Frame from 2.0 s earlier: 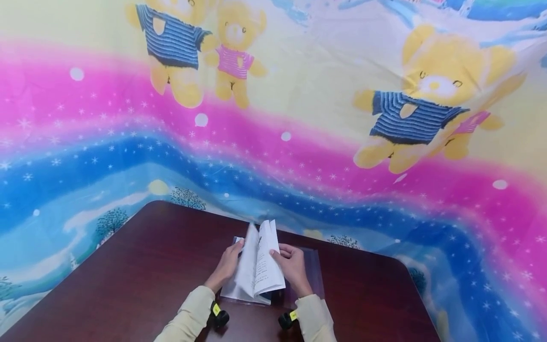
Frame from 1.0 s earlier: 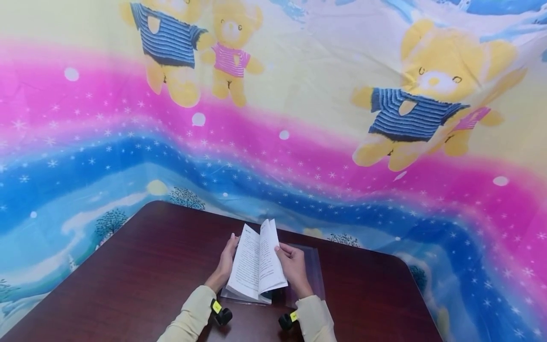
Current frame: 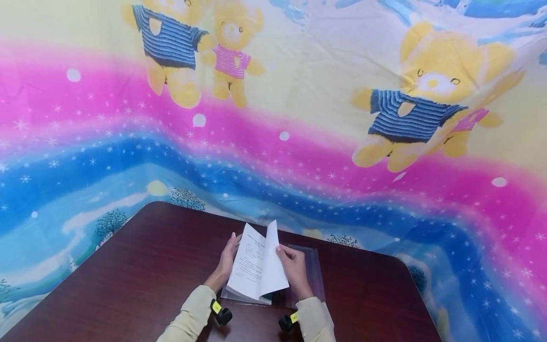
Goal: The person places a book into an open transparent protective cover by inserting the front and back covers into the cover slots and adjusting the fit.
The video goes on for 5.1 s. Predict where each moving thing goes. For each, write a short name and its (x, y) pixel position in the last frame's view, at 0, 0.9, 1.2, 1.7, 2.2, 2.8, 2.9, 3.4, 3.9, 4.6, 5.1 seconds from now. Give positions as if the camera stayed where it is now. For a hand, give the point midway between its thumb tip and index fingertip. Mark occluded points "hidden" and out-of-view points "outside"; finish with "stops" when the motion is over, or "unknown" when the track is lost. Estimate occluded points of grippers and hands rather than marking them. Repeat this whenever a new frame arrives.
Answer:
transparent plastic book cover: (279, 284) (279, 284) (279, 284) (279, 284) (279, 284) (300, 277) stops
left hand: (241, 235) (239, 235) (242, 239) (271, 247) (295, 248) (294, 254) (294, 255) (286, 262) (284, 268) (284, 272) (285, 274)
right hand: (280, 247) (282, 253) (284, 254) (292, 253) (294, 252) (302, 277) (301, 281) (302, 283) (302, 286) (302, 288) unknown

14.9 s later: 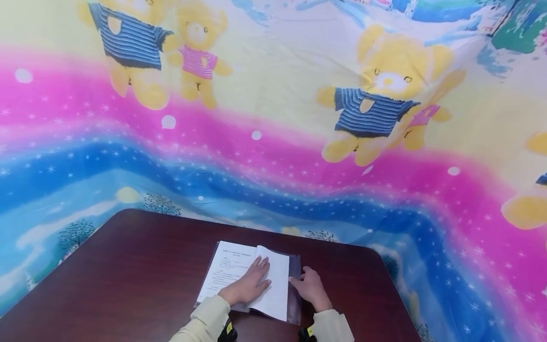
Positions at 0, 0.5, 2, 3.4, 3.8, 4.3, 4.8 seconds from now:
green paperback book: (246, 279) (247, 276) (234, 275) (230, 276) (232, 276) (243, 277) (254, 279)
transparent plastic book cover: (279, 284) (279, 280) (239, 275) (230, 276) (232, 276) (243, 277) (254, 279)
left hand: (272, 274) (270, 268) (255, 249) (211, 281) (212, 283) (225, 286) (237, 289)
right hand: (301, 275) (299, 266) (254, 248) (244, 268) (255, 263) (272, 265) (283, 267)

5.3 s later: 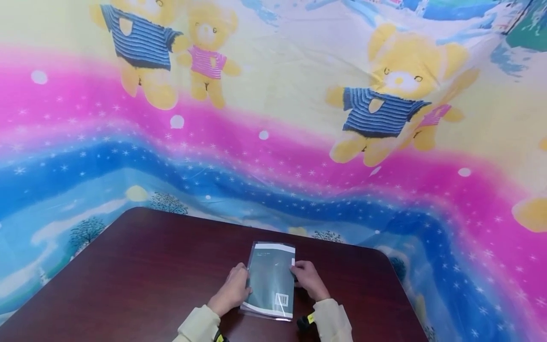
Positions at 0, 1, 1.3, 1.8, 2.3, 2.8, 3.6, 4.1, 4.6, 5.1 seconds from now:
green paperback book: (270, 280) (274, 282) (274, 281) (274, 273) (272, 264) (274, 259) stops
transparent plastic book cover: (270, 280) (274, 282) (274, 281) (274, 273) (272, 264) (274, 259) stops
left hand: (253, 289) (259, 288) (259, 288) (264, 274) (275, 255) (286, 256) (278, 267) (276, 264) (277, 261) (279, 255)
right hand: (293, 267) (295, 261) (294, 259) (293, 249) (289, 238) (286, 232) (278, 235) (280, 236) (275, 252) (274, 256)

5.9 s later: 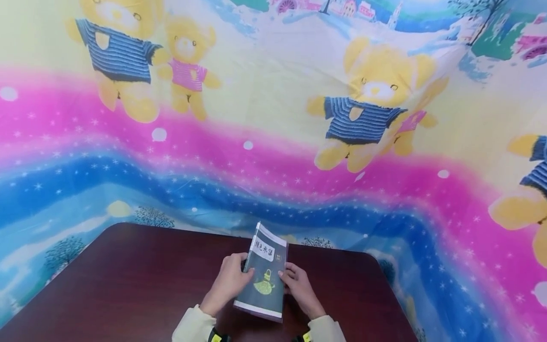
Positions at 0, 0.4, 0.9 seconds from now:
left hand: (258, 268) (251, 271) (245, 272)

